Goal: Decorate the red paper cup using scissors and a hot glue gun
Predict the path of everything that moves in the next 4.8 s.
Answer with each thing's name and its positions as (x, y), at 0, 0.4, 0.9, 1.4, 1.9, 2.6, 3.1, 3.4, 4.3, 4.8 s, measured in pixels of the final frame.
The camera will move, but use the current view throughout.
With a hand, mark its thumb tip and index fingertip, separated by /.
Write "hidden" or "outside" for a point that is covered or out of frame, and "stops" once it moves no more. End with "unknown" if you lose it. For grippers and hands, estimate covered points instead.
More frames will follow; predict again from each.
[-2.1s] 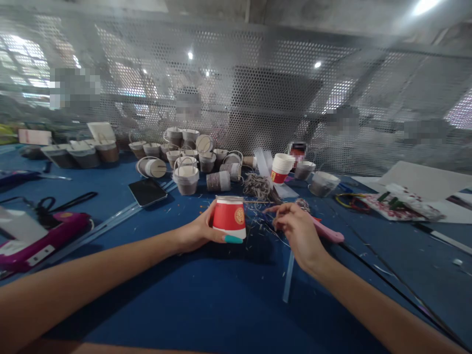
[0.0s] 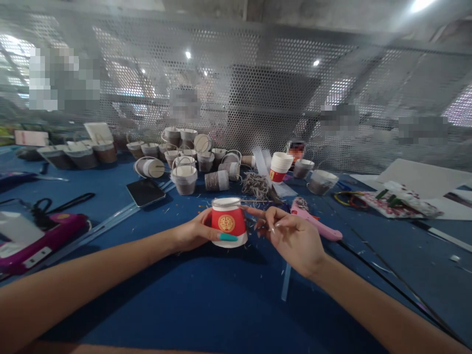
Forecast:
red paper cup: (228, 221) (225, 225) (224, 224) (228, 223) (225, 217) (222, 211) (226, 215) stops
pink hot glue gun: (310, 218) (310, 218) (310, 218) (310, 218) (310, 218) (300, 195) (278, 214) (278, 214) (282, 213) (283, 213)
thin twine strand: (253, 204) (252, 203) (251, 202) (254, 202) (257, 202) (254, 201) (242, 200) stops
left hand: (222, 240)/(239, 212) (225, 239)/(238, 217) (224, 237)/(239, 215) (226, 235)/(238, 213) (221, 223)/(235, 210) (219, 216)/(230, 206) (227, 232)/(237, 212) (229, 235)/(239, 214) (226, 235)/(238, 215) (223, 234)/(238, 213)
right hand: (278, 225)/(278, 228) (272, 244)/(267, 241) (280, 224)/(280, 226) (266, 250)/(263, 242) (289, 213)/(288, 208) (300, 207)/(305, 200) (284, 218)/(272, 233) (281, 219)/(270, 232) (280, 221)/(276, 238) (282, 220)/(277, 238)

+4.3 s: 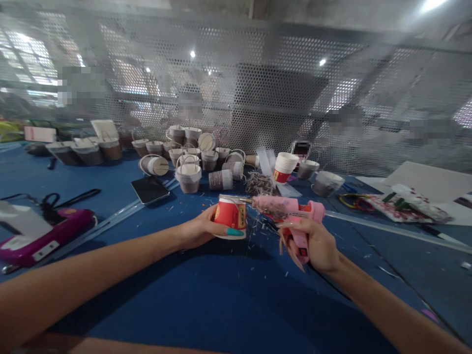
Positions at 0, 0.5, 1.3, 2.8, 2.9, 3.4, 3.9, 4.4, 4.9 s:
pink hot glue gun: (292, 214) (293, 214) (295, 212) (307, 224) stops
thin twine strand: (249, 201) (249, 201) (248, 199) (258, 202) stops
left hand: (232, 235)/(243, 214) (228, 233)/(243, 213) (221, 230)/(243, 213) (236, 232)/(236, 208) (237, 233)/(236, 208) (233, 232)/(240, 205) (231, 235)/(242, 210) (228, 238)/(243, 212) (238, 231)/(238, 208)
right hand: (287, 222)/(282, 239) (289, 221)/(284, 239) (290, 218)/(288, 237) (284, 266)/(251, 236) (284, 266)/(251, 238) (283, 245)/(270, 223) (283, 244)/(276, 227) (286, 239)/(279, 225) (281, 235)/(280, 223)

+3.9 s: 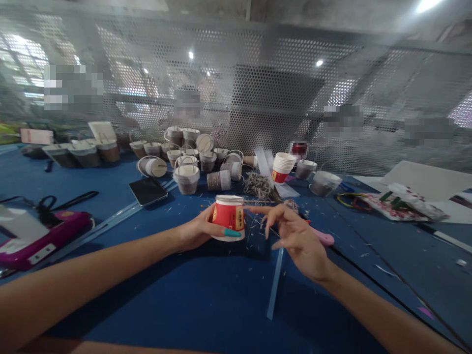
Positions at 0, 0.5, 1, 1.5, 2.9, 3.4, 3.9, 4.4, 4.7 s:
red paper cup: (229, 217) (228, 219) (229, 215) (229, 218) (229, 220) (229, 220) (228, 216) (223, 206) (224, 207)
pink hot glue gun: (305, 224) (305, 224) (305, 224) (305, 224) (305, 224) (305, 224) (305, 224) (297, 221) (294, 219)
left hand: (228, 235)/(239, 210) (225, 239)/(240, 213) (236, 231)/(236, 208) (234, 238)/(236, 210) (229, 243)/(242, 215) (228, 241)/(240, 215) (225, 226)/(238, 211) (225, 213)/(228, 201) (222, 213)/(230, 204)
right hand: (280, 244)/(273, 227) (282, 239)/(275, 225) (278, 235)/(276, 223) (271, 257)/(264, 237) (285, 241)/(279, 233) (292, 220)/(294, 217) (289, 221)/(283, 213) (283, 210)/(281, 210) (294, 225)/(299, 213)

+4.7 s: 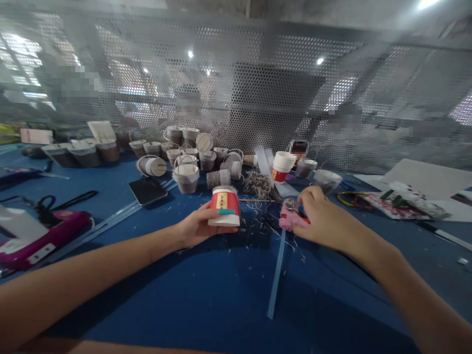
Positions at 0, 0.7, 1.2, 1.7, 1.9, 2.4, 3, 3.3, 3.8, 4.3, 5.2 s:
red paper cup: (224, 206) (229, 213) (230, 217) (231, 217) (231, 218) (230, 218) (229, 217) (228, 218) (227, 218) (228, 214) (235, 222)
pink hot glue gun: (294, 218) (307, 195) (298, 205) (288, 216) (289, 216) (290, 217) (291, 215) (291, 212) (297, 212) (302, 211) (314, 222)
thin twine strand: (255, 201) (256, 201) (245, 205) (245, 205) (245, 206) (244, 207) (243, 208) (244, 207) (250, 202) (255, 201) (260, 203)
left hand: (222, 212)/(230, 203) (225, 227)/(237, 206) (229, 232)/(240, 213) (231, 231)/(241, 211) (231, 232)/(242, 213) (227, 232)/(240, 211) (223, 231)/(238, 213) (221, 233)/(239, 214) (218, 231)/(239, 210) (224, 224)/(237, 208) (235, 240)/(241, 214)
right hand: (294, 224)/(300, 212) (302, 204)/(300, 210) unknown

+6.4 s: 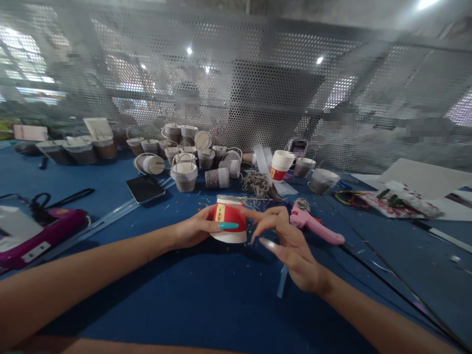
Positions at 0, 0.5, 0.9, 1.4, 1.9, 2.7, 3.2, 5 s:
red paper cup: (229, 218) (228, 218) (226, 217) (223, 218) (226, 217) (225, 212) (220, 211) (226, 215)
pink hot glue gun: (310, 220) (310, 220) (310, 220) (310, 220) (310, 220) (310, 220) (298, 215) (285, 212)
thin twine strand: (255, 202) (254, 201) (254, 200) (252, 200) (254, 200) (257, 200) (252, 199) (242, 200)
left hand: (225, 229)/(240, 211) (217, 227)/(237, 210) (213, 225)/(236, 210) (217, 226)/(236, 211) (219, 223)/(239, 206) (210, 213)/(235, 202) (216, 217)/(232, 206) (223, 220)/(239, 208)
right hand: (266, 238)/(258, 240) (268, 230)/(258, 236) (273, 223)/(263, 227) (263, 233)/(254, 239) (266, 227)/(257, 232) (290, 201)/(286, 203) (296, 225)/(302, 213) (267, 221)/(280, 232)

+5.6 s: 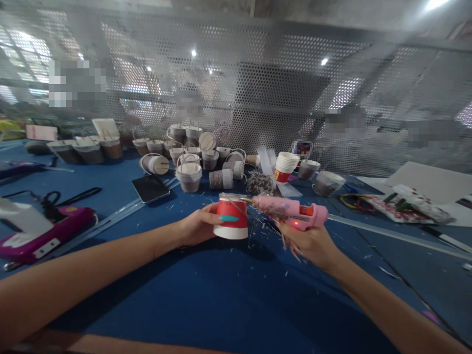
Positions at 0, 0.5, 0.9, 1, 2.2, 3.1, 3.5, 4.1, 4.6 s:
pink hot glue gun: (294, 211) (295, 210) (295, 209) (294, 209) (289, 222) (304, 233) stops
thin twine strand: (249, 201) (249, 200) (248, 200) (249, 200) (260, 201) stops
right hand: (276, 222)/(288, 236) (278, 223)/(290, 235) (281, 222)/(294, 233) (280, 222)/(294, 231) (287, 234)/(282, 206) (282, 240)/(276, 216) (276, 236)/(276, 221) (275, 250)/(266, 244) (271, 253)/(258, 247)

